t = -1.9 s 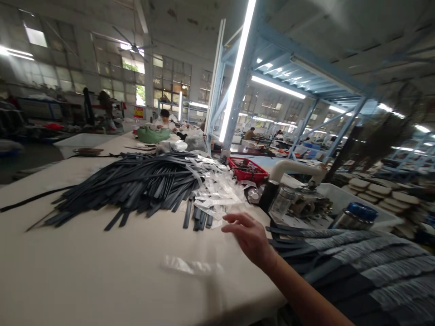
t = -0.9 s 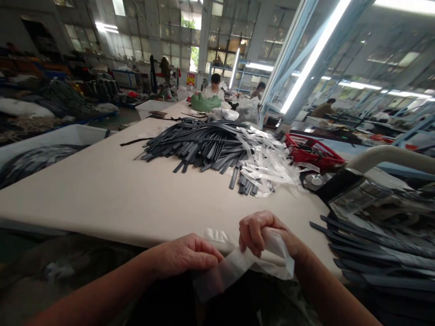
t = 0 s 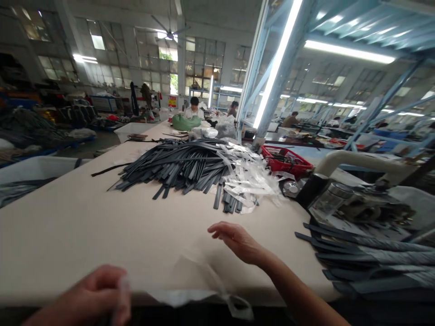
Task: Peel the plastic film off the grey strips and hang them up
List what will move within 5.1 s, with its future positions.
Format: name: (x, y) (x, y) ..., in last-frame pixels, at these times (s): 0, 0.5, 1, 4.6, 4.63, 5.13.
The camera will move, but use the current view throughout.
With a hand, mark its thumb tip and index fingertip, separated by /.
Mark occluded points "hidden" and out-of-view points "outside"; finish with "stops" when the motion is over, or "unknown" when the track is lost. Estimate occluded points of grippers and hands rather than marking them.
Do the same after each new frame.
grey strip: (217, 197) (214, 200) (197, 200) outside outside outside
right hand: (223, 235)/(210, 233) (214, 200)/(214, 199) (197, 203)/(196, 204) outside outside outside

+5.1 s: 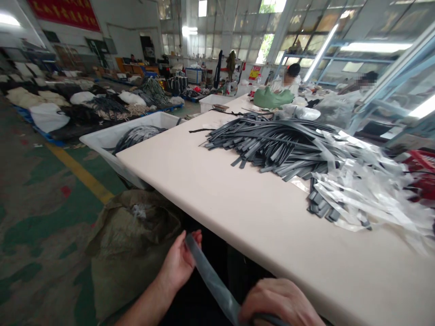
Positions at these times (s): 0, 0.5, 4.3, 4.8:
clear plastic sleeve: (212, 279) (165, 259) hidden hidden
grey strip: (219, 290) (166, 270) hidden hidden
left hand: (187, 235)/(193, 232) (164, 220)/(167, 215) unknown
right hand: (254, 319)/(243, 322) (246, 271)/(228, 277) unknown

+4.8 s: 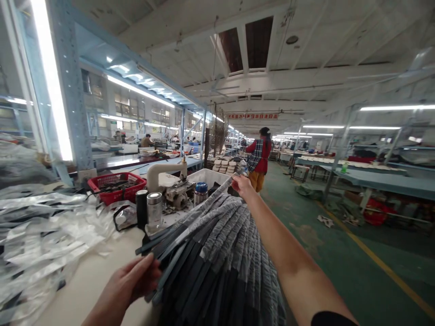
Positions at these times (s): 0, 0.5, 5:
left hand: (155, 255)/(156, 268) (167, 257)/(160, 278) unknown
right hand: (231, 174)/(230, 176) (241, 198)/(241, 197) unknown

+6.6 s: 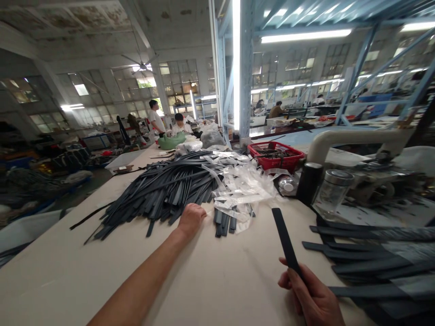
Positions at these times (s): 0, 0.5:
grey strip: (291, 256) (285, 274)
clear plastic sleeve: (207, 211) (156, 302)
left hand: (208, 214)/(204, 218) outside
right hand: (290, 271)/(282, 260) (282, 281)/(271, 276)

